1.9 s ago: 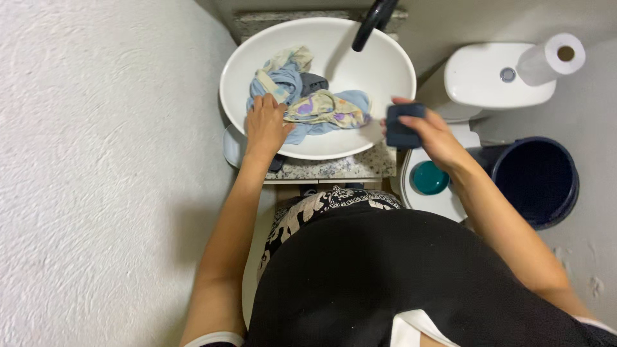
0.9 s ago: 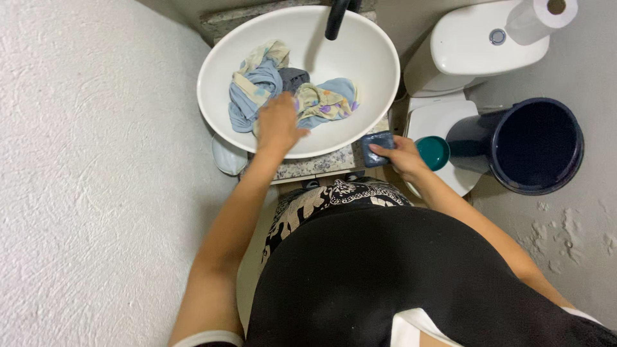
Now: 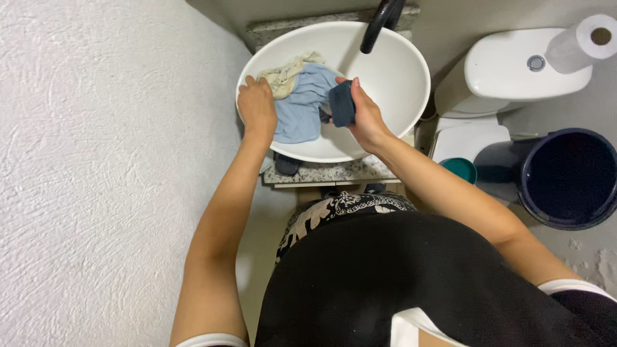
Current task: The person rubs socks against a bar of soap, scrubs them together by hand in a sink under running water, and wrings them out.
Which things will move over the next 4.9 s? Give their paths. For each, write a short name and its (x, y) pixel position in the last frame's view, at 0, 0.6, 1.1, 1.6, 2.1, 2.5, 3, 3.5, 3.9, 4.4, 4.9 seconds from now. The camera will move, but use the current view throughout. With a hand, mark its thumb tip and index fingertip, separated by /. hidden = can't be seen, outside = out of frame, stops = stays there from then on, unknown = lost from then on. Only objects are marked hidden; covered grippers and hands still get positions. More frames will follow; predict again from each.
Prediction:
dark blue soap bar: (341, 103) (288, 100) (334, 119) (363, 82) (330, 77) (331, 83) (331, 92) (332, 101) (330, 70) (430, 142) (386, 158)
light blue garment with purple-flowered cream band: (297, 101) (304, 89) (314, 101) (315, 99) (307, 91) (305, 51) (318, 90) (313, 91) (320, 109) (318, 103) (351, 114)
left hand: (264, 95)/(259, 83) (255, 72)/(268, 61) (302, 84)/(267, 71) (288, 73)/(290, 81) (268, 57)/(296, 49) (247, 4)/outside (274, 64)/(268, 64) (299, 86)/(297, 90) (303, 91)/(309, 95) (306, 81)/(305, 90) (352, 94)/(343, 96)
right hand: (357, 79)/(333, 79) (281, 128)/(283, 90) (330, 131)/(326, 113) (351, 80)/(358, 72) (327, 78)/(326, 73) (345, 73)/(319, 79) (353, 71)/(325, 69) (340, 79)/(325, 79) (321, 67)/(319, 55) (427, 130)/(416, 133) (383, 155)/(389, 156)

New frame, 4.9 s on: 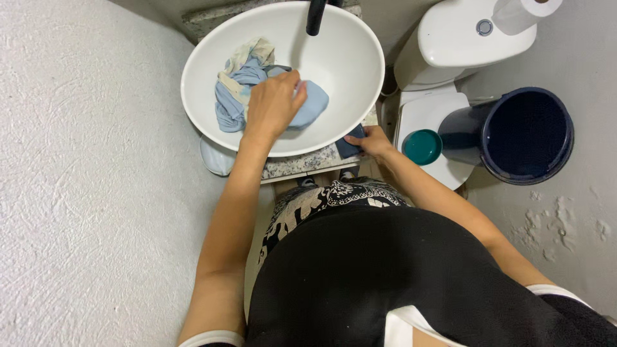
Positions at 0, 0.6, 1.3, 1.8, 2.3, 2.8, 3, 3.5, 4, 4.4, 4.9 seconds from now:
dark blue soap bar: (350, 142) (339, 151) stops
light blue garment with purple-flowered cream band: (305, 103) (293, 111) (309, 94) (293, 97) (283, 92) (294, 121) (292, 121) (295, 122) (274, 105) (289, 123) (290, 120)
left hand: (302, 81)/(293, 85) (282, 78)/(291, 67) (274, 106)/(269, 92) (274, 82)/(288, 74) (282, 83)/(269, 83) (260, 79)/(274, 90) (266, 78)/(280, 87) (276, 85)/(288, 94) (244, 81)/(256, 87) (262, 77)/(276, 85) (272, 80)/(285, 92)
right hand: (347, 139)/(354, 139) (353, 99)/(358, 86) (327, 53)/(322, 57) (295, 75)/(293, 77) (274, 60)/(278, 75) (257, 60)/(272, 82) (253, 60)/(266, 81) (256, 50)/(272, 73) (282, 79)/(287, 92) (253, 75)/(274, 98) (257, 58)/(273, 81)

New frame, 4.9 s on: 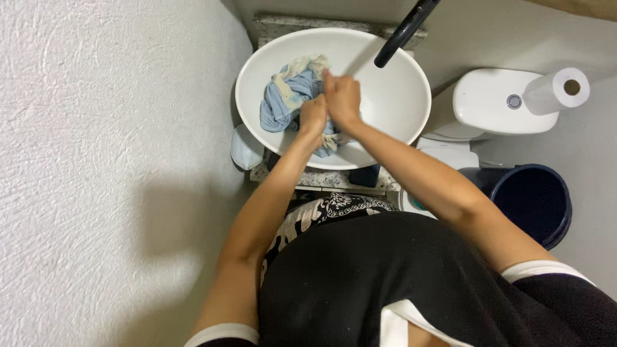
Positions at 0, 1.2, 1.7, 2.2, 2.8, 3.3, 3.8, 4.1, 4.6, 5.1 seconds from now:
light blue garment with purple-flowered cream band: (330, 135) (332, 117) (337, 116) (337, 113) (336, 125) (331, 143) (335, 138) (334, 136) (331, 133) (330, 140)
left hand: (323, 94)/(330, 108) (313, 91)/(320, 105) (308, 87)/(313, 93) (307, 83)/(317, 96) (322, 91)/(330, 105) (321, 83)/(330, 95) (322, 85)/(328, 102) (320, 81)/(327, 94) (317, 76)/(326, 93) (321, 83)/(330, 98)
right hand: (323, 71)/(329, 95) (356, 77)/(357, 107) (373, 97)/(370, 120) (342, 135)/(359, 146) (333, 69)/(335, 92) (329, 79)/(329, 98) (333, 72)/(332, 94) (329, 65)/(329, 92) (328, 66)/(329, 89) (327, 75)/(327, 97)

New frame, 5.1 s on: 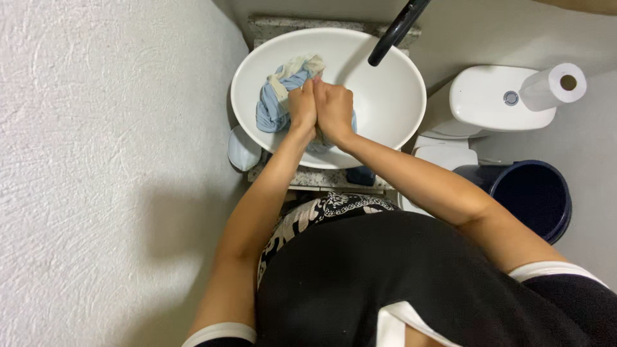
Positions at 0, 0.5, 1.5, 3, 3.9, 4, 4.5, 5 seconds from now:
light blue garment with purple-flowered cream band: (323, 138) (325, 111) (327, 106) (332, 118) (343, 70) (336, 61) (307, 79) (316, 85)
left hand: (312, 82)/(322, 96) (293, 77)/(304, 91) (299, 64)/(300, 87) (316, 72)/(323, 87) (301, 103)/(290, 74) (294, 86)/(289, 70) (294, 55)/(309, 62) (301, 65)/(315, 63)
right hand: (318, 73)/(319, 95) (349, 102)/(357, 121) (304, 140)/(329, 144) (334, 57)/(340, 87) outside/(376, 6) outside (309, 65)/(314, 86) (317, 48)/(311, 70)

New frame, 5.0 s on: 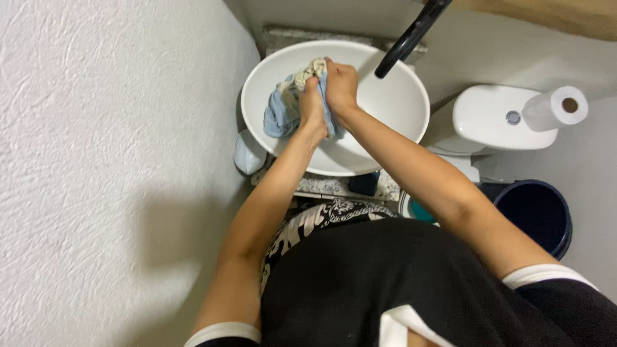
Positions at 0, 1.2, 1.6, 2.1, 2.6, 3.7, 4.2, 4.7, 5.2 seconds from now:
light blue garment with purple-flowered cream band: (324, 96) (331, 98) (339, 97) (336, 118) (348, 117) (365, 114) (360, 118) (344, 124) (351, 115)
left hand: (310, 77)/(323, 76) (300, 90)/(310, 93) (322, 111)/(309, 82) (330, 95)/(329, 96) (322, 91)/(335, 92) (366, 106)/(354, 99) (341, 86)/(355, 95) (320, 121)/(314, 121) (324, 112)/(320, 126)
right hand: (326, 62)/(320, 82) (351, 77)/(334, 75) (360, 84)/(342, 81) (342, 100)/(348, 97) (370, 105)/(367, 113) (391, 92)/(376, 96) (386, 92)/(374, 105) (345, 158)/(340, 116) (352, 124)/(347, 109)

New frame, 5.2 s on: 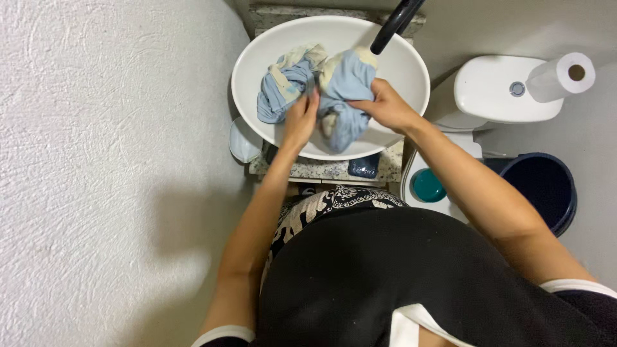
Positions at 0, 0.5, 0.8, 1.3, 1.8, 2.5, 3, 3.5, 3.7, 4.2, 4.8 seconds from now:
light blue garment with purple-flowered cream band: (346, 96) (324, 77) (325, 86) (329, 86) (341, 87) (340, 87) (334, 88) (320, 80) (317, 83) (340, 97) (344, 95)
left hand: (318, 94)/(315, 109) (304, 66)/(318, 74) (307, 64)/(317, 74) (327, 44)/(308, 51) (312, 48)/(321, 53) (329, 59)/(332, 68) (318, 62)/(322, 68) (295, 66)/(324, 60) (298, 68)/(315, 61) (348, 90)/(349, 75) (337, 76)/(335, 82)
right hand: (348, 106)/(342, 90) (323, 50)/(328, 75) (327, 61)/(329, 82) (334, 49)/(322, 70) (375, 56)/(327, 62) (351, 72)/(349, 91) (349, 70)/(345, 83) (336, 60)/(324, 50) (323, 78)/(335, 42) (331, 124)/(330, 100) (331, 110)/(345, 98)

